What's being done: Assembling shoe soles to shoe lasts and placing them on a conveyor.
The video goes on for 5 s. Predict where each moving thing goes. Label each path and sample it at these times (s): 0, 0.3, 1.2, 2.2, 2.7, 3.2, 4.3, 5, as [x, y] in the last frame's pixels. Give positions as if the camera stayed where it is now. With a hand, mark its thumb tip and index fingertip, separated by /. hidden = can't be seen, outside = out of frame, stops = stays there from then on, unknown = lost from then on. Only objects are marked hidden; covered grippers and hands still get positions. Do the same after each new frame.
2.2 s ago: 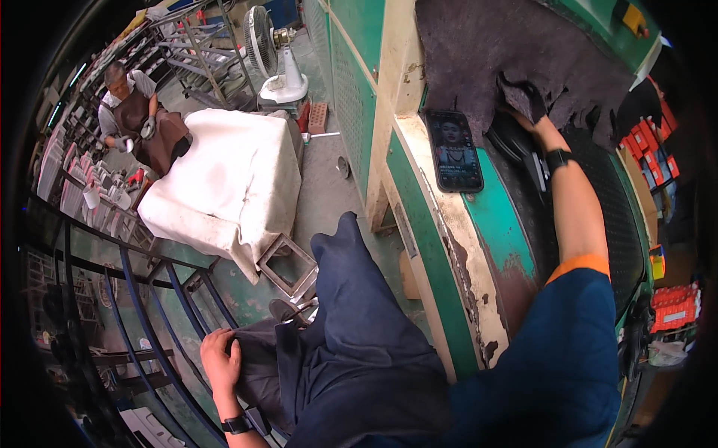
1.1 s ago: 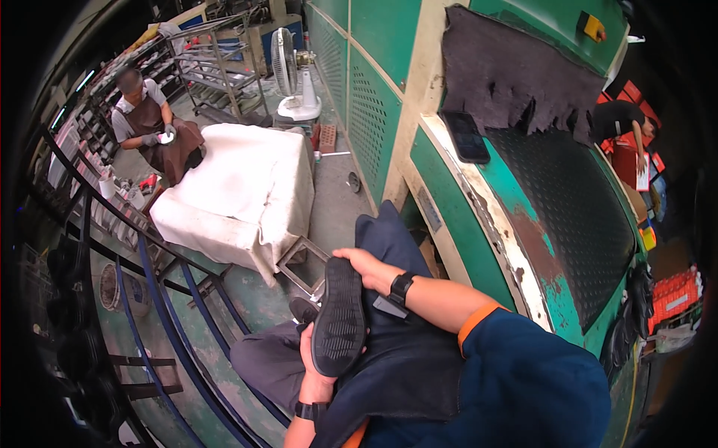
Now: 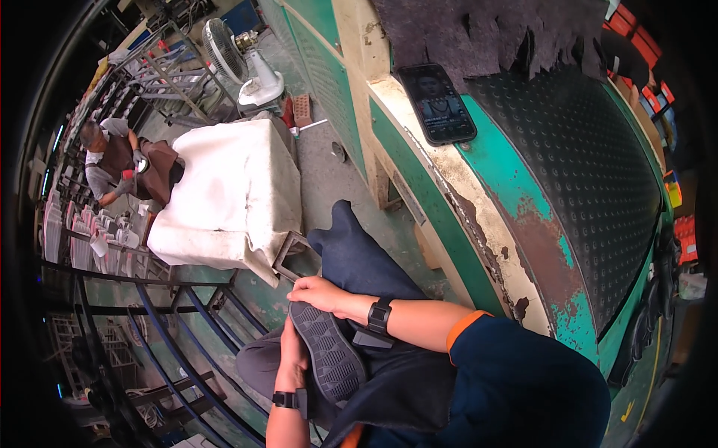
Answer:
black leather shoe: [326, 351] [332, 346] [325, 359] [325, 366] [311, 350] [302, 371] [233, 412] [263, 401]
green plastic shoe last: hidden hidden hidden hidden hidden hidden [261, 345] [163, 306]
left hand: [288, 314]/[304, 307] [288, 316]/[311, 305] [268, 316]/[295, 303] [278, 333]/[296, 316] [287, 357]/[316, 344] [285, 395]/[310, 368] [245, 446]/[237, 400] [291, 421]/[235, 416]
right hand: [287, 297]/[291, 302] [298, 285]/[301, 295] [282, 315]/[281, 322] [288, 338]/[288, 341] [273, 279]/[268, 298] [263, 293]/[253, 308] [295, 340]/[290, 345] [242, 383]/[237, 379]

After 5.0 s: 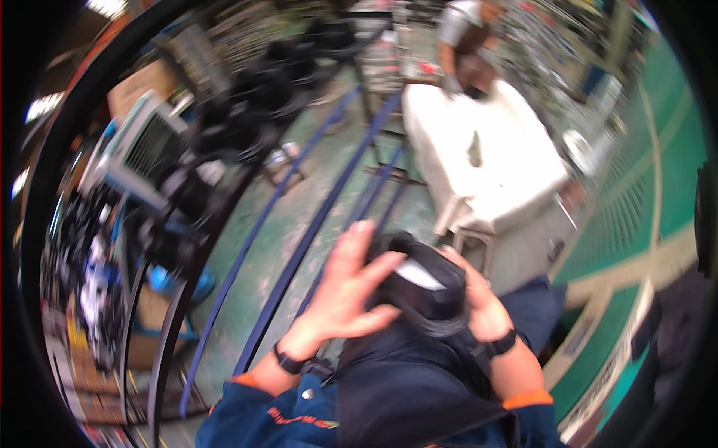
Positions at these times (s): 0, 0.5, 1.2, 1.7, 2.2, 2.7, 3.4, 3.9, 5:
black leather shoe: [417, 283] [130, 302] hidden hidden hidden hidden hidden hidden hidden
black leather shoe: hidden hidden hidden hidden [658, 364] [640, 390] hidden [494, 324] [447, 319]
left hand: [396, 316]/[393, 258] [186, 338]/[176, 357] [375, 254]/[373, 239] [423, 256]/[429, 249] [432, 258]/[436, 253] [430, 263]/[436, 256] [510, 319]/[527, 310] [476, 298]/[501, 316] [463, 267]/[469, 275]
right hand: [434, 258]/[415, 244] [364, 266]/[342, 249] [617, 249]/[602, 235] unknown

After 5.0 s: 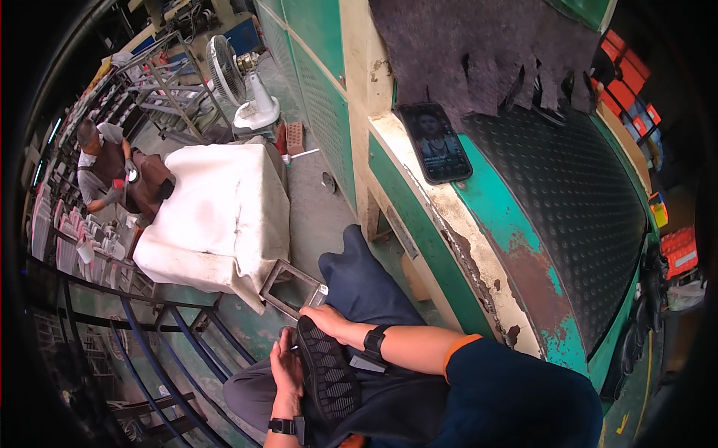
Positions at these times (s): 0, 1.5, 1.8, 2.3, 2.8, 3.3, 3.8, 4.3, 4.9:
black leather shoe: [326, 367] [329, 374] [333, 372] [326, 376] [317, 386] [317, 395] [320, 400] [307, 378] [308, 398]
left hand: [273, 344]/[291, 328] [285, 346]/[293, 332] [291, 348]/[298, 334] [283, 342]/[288, 327] [267, 327]/[289, 317] [270, 353]/[287, 341] [270, 360]/[288, 344] [271, 371]/[297, 359] [298, 412]/[311, 395]
right hand: [301, 309]/[302, 322] [308, 316]/[304, 326] [313, 314]/[309, 323] [300, 320]/[296, 332] [276, 338]/[276, 343] [279, 354]/[275, 356] [281, 362]/[274, 363] [267, 312]/[263, 333] [264, 328]/[260, 347]

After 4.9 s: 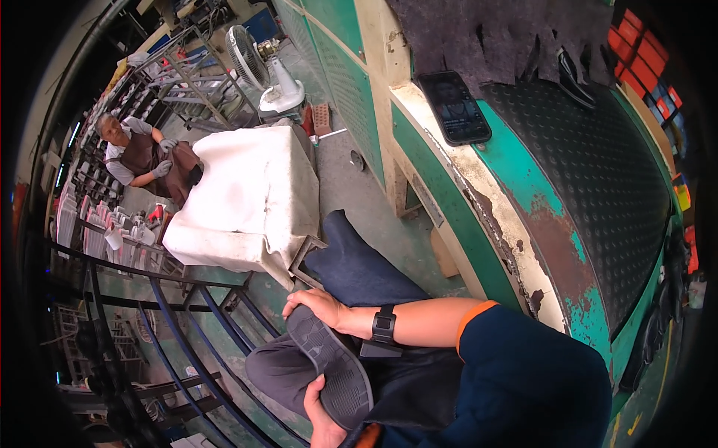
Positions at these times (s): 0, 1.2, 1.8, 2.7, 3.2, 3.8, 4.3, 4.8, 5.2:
black leather shoe: [331, 366] [248, 412] outside hidden hidden hidden hidden hidden hidden
black leather shoe: [576, 90] [576, 90] [576, 90] [576, 90] [576, 90] [576, 95] [571, 97] [609, 153] [443, 319]
green plastic shoe last: hidden hidden hidden [566, 61] [566, 61] [569, 69] [565, 65] [619, 115] hidden
left hand: [320, 381]/[334, 365] [276, 441]/[221, 430] outside unknown
right hand: [291, 294]/[286, 315] [237, 338]/[239, 356] [248, 331]/[235, 322] [148, 308]/[150, 313] [569, 22]/[559, 22] [561, 77]/[566, 74] [558, 77]/[577, 64] [612, 122]/[604, 124] [560, 170]/[483, 150]

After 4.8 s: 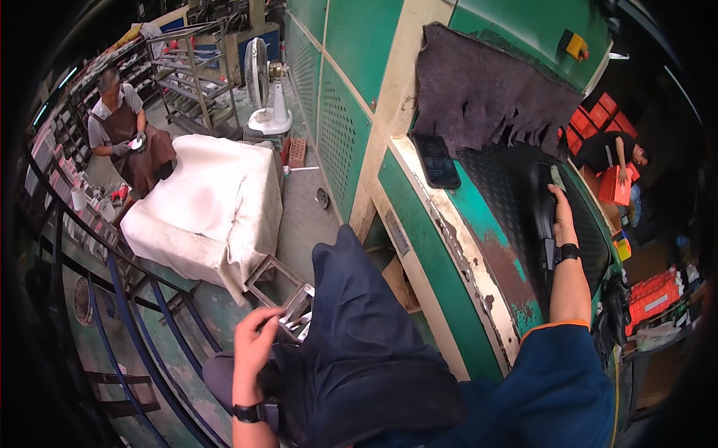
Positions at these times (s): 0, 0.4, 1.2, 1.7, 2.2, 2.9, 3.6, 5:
black leather shoe: [544, 204] [444, 254] [296, 356] [289, 373] [288, 387] [269, 355] [284, 385] [221, 414]
green plastic shoe last: [558, 178] hidden hidden hidden hidden hidden hidden [171, 209]
left hand: [275, 319]/[281, 313] [331, 314]/[357, 259] [262, 332]/[268, 325] [248, 313]/[262, 311] [245, 337]/[255, 334] [253, 344]/[278, 337] [257, 386]/[293, 357] outside/[196, 421]
right hand: [550, 184]/[545, 186] [504, 200]/[456, 187] [281, 297]/[277, 306] [261, 318]/[262, 326] [259, 333]/[261, 337] [260, 274]/[249, 298] [245, 305]/[242, 329] [210, 312]/[204, 331]

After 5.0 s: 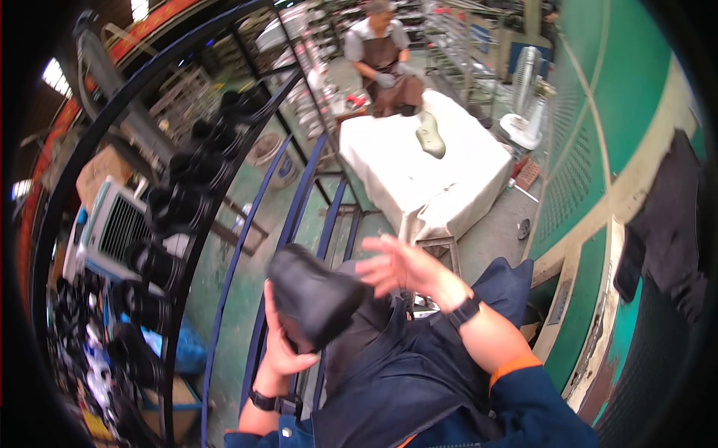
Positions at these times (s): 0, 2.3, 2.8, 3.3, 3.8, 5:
left hand: [320, 353]/[297, 282] [338, 270]/[341, 260] [366, 272]/[367, 259] [379, 269]/[380, 257] [384, 270]/[384, 258] [371, 271]/[374, 258]
right hand: [397, 230]/[374, 238] [609, 191]/[583, 166] unknown

